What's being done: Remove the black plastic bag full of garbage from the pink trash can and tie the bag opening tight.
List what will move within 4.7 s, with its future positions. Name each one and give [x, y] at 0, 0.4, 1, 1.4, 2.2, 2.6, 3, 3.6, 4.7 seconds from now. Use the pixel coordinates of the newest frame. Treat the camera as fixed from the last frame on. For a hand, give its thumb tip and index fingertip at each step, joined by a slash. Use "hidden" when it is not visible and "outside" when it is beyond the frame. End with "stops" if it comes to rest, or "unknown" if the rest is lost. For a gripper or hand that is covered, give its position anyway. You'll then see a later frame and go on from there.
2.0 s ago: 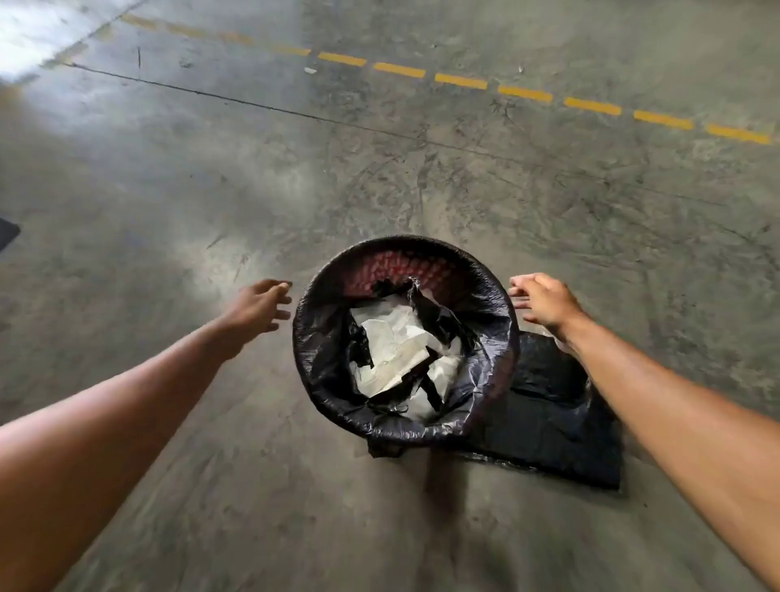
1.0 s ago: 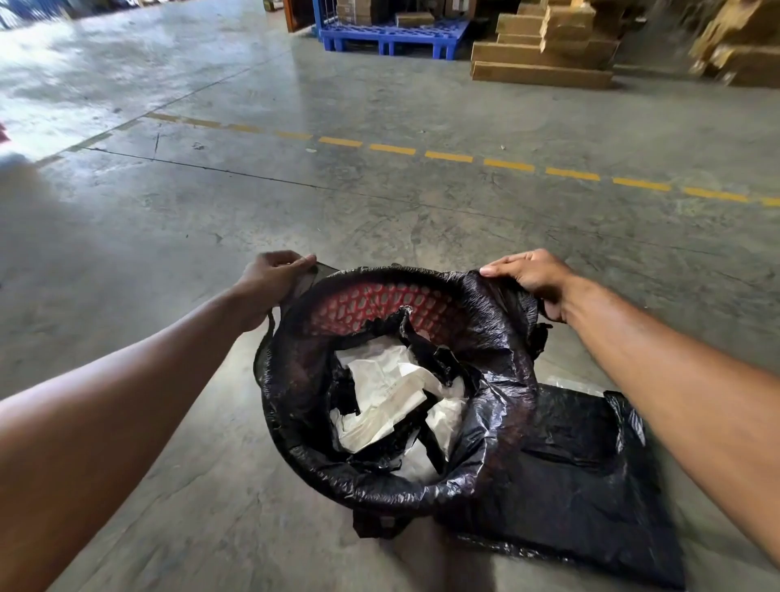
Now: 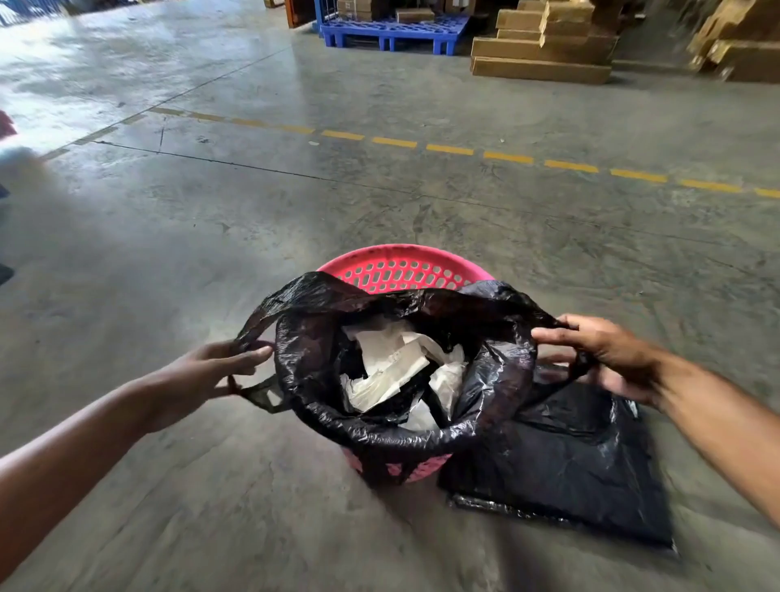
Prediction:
black plastic bag full of garbage: [405, 364] [405, 367] [398, 361] [401, 346] [404, 365] [398, 361] [400, 365] stops
left hand: [264, 354]/[278, 346] [277, 395]/[286, 388] [198, 296]/[194, 312] [246, 142]/[241, 165] [435, 279]/[431, 281] [406, 201]/[430, 230] [373, 207]/[403, 231] [414, 246]/[414, 258] [353, 313]/[337, 332]
right hand: [538, 345]/[529, 336] [524, 420]/[511, 402] [582, 294]/[569, 288] [579, 164]/[578, 179] [384, 234]/[393, 223] [441, 219]/[423, 197] [442, 215]/[440, 212] [431, 229]/[425, 219] [468, 296]/[458, 290]

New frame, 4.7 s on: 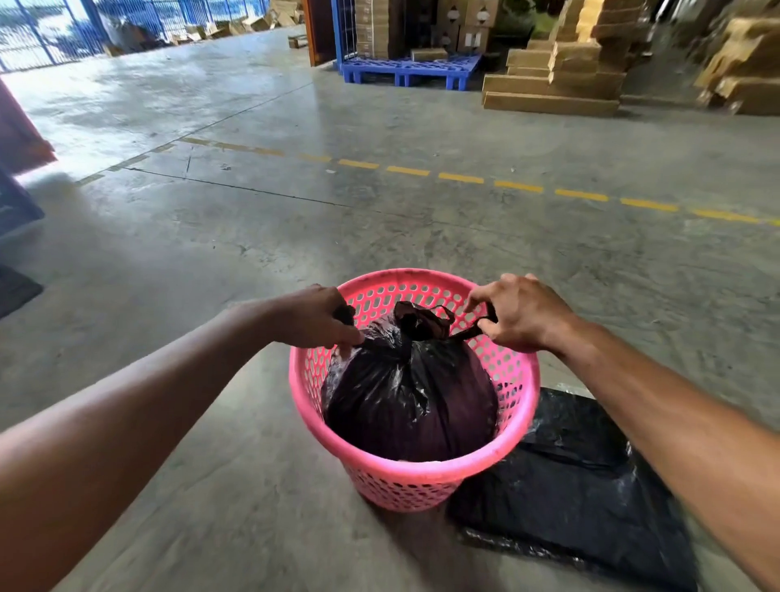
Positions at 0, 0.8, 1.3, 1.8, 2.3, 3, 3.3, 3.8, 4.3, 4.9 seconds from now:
left hand: [365, 334]/[348, 353] [403, 341]/[373, 341] [369, 366]/[352, 370] [393, 282]/[430, 308] [422, 313]/[426, 334] [409, 308]/[421, 316] [425, 334]/[424, 309] [394, 333]/[401, 323] [405, 325]/[397, 323] [413, 366]/[416, 331]
right hand: [477, 320]/[468, 314] [452, 335]/[458, 332] [468, 356]/[470, 347] [465, 315]/[464, 311] [463, 269]/[448, 252] [430, 365]/[430, 363] [418, 352]/[430, 316] [428, 318]/[436, 320] [451, 331]/[434, 331] [485, 314]/[492, 296]

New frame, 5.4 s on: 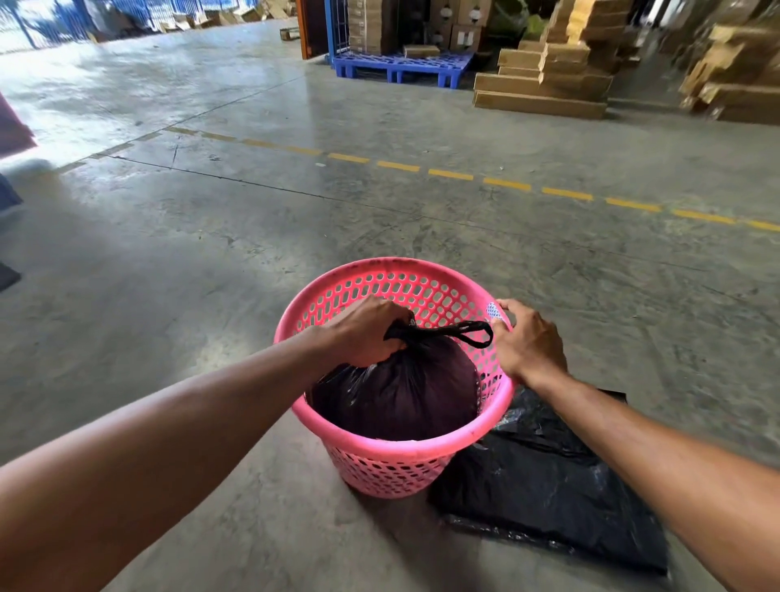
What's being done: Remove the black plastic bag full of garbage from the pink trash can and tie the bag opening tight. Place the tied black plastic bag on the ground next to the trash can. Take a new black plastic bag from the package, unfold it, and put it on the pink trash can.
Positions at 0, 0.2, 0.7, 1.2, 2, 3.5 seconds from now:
black plastic bag full of garbage: [396, 385] [396, 359] [274, 151] [218, 331] [223, 401] [223, 401]
pink perforated trash can: [394, 378] [393, 381] [397, 379] [399, 373] [381, 367] [381, 367]
new black plastic bag: [551, 482] [551, 482] [551, 482] [551, 482] [551, 482] [544, 463]
left hand: [400, 345]/[406, 335] [395, 296]/[404, 286] [223, 40]/[216, 19] [200, 279]/[204, 265] [533, 193]/[513, 182] [466, 484]/[446, 438]
right hand: [496, 318]/[492, 307] [496, 319]/[490, 307] [502, 325]/[491, 315] [497, 323]/[494, 308] [579, 314]/[583, 327] [639, 511]/[649, 508]

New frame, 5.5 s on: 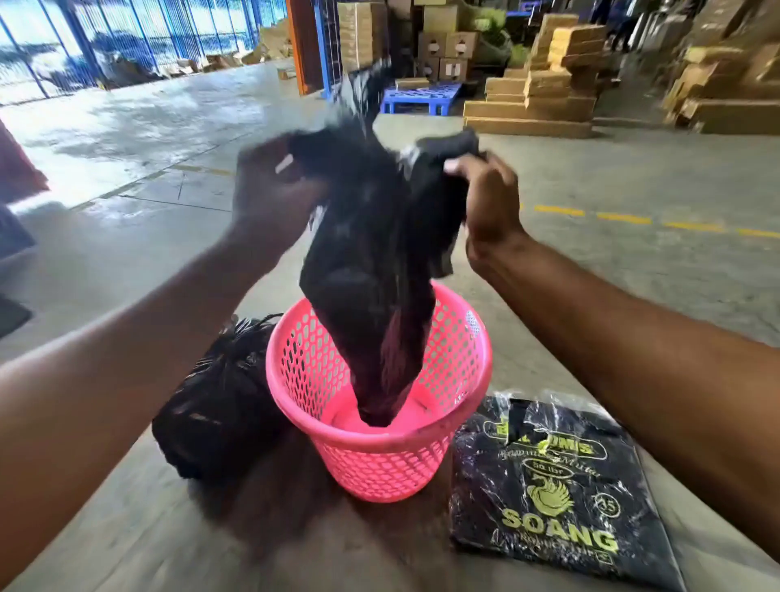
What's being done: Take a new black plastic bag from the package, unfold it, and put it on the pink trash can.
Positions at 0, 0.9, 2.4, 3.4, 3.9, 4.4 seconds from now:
new black plastic bag: hidden [382, 342] [375, 429] [377, 409] [377, 396] [384, 378]

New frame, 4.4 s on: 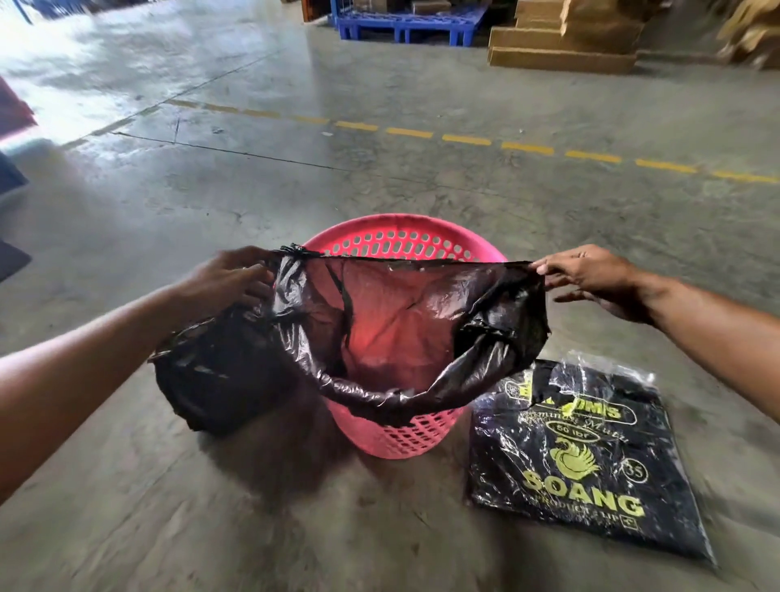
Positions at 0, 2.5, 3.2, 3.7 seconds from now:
pink perforated trash can: [402, 336] [402, 336] [400, 319] [403, 319]
new black plastic bag: [406, 332] [391, 342] [402, 292] [403, 287]
left hand: [265, 270]/[283, 266] [278, 223]/[288, 241] [292, 275]/[304, 281] [289, 246]/[291, 247]
right hand: [536, 270]/[523, 277] [524, 246]/[511, 276] [505, 279]/[508, 288] [499, 261]/[499, 274]

